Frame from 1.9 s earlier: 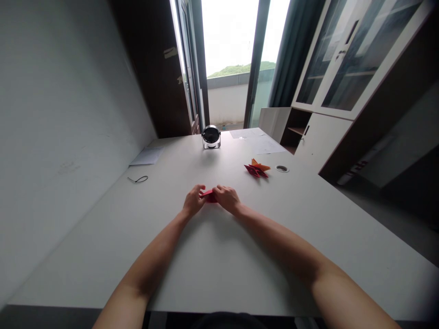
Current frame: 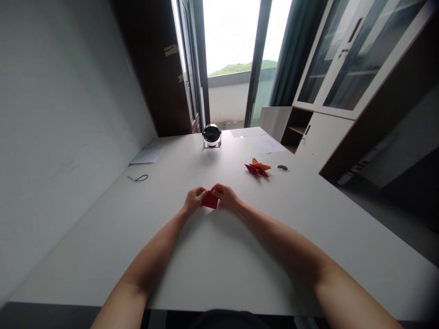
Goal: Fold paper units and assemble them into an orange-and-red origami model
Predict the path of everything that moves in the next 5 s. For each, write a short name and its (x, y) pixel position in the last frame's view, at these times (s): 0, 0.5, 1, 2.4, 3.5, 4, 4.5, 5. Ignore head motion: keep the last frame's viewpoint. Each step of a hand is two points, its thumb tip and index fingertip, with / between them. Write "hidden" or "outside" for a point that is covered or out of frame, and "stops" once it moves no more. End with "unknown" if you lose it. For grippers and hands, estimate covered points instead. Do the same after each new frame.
red folded paper unit: (211, 199) (208, 197) (213, 199) (209, 194) (209, 188) stops
right hand: (214, 193)/(212, 193) (213, 191)/(214, 194) (214, 190)/(215, 193) (216, 188)/(217, 192) (216, 187)/(218, 194) (215, 189)/(215, 192) (221, 182)/(220, 181) (218, 188)/(217, 189)

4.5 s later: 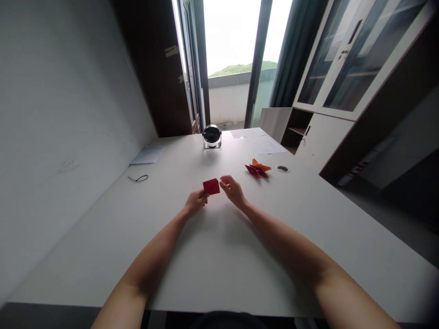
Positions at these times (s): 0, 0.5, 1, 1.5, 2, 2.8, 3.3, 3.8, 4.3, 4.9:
red folded paper unit: (211, 186) (211, 188) (210, 191) (210, 195) (211, 197) (212, 199) (211, 196) (212, 195) (212, 190) (212, 192)
left hand: (210, 195)/(209, 198) (205, 190)/(205, 193) (203, 188)/(203, 192) (205, 189)/(204, 193) (207, 193)/(208, 191) (209, 193)/(210, 193) (207, 191)/(208, 192) stops
right hand: (221, 183)/(220, 182) (218, 189)/(217, 190) (218, 189)/(216, 185) (211, 197)/(211, 196) (213, 193)/(215, 196) (214, 193)/(214, 192) (216, 187)/(218, 193) (217, 188)/(217, 191) (215, 189)/(211, 190) (213, 194)/(215, 196)

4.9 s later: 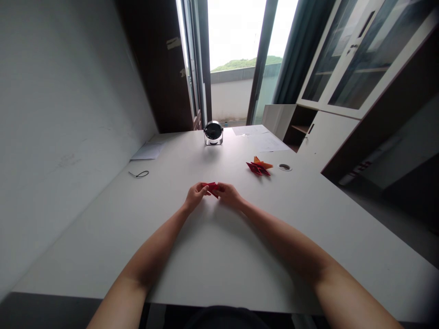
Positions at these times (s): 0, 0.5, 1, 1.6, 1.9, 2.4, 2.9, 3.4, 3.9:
right hand: (214, 191)/(216, 193) (215, 188)/(216, 189) (214, 187)/(216, 191) (214, 188)/(216, 192) (215, 186)/(215, 191) (215, 188)/(211, 187) (216, 187)/(212, 185) (215, 188)/(214, 187) (218, 189)/(210, 188)

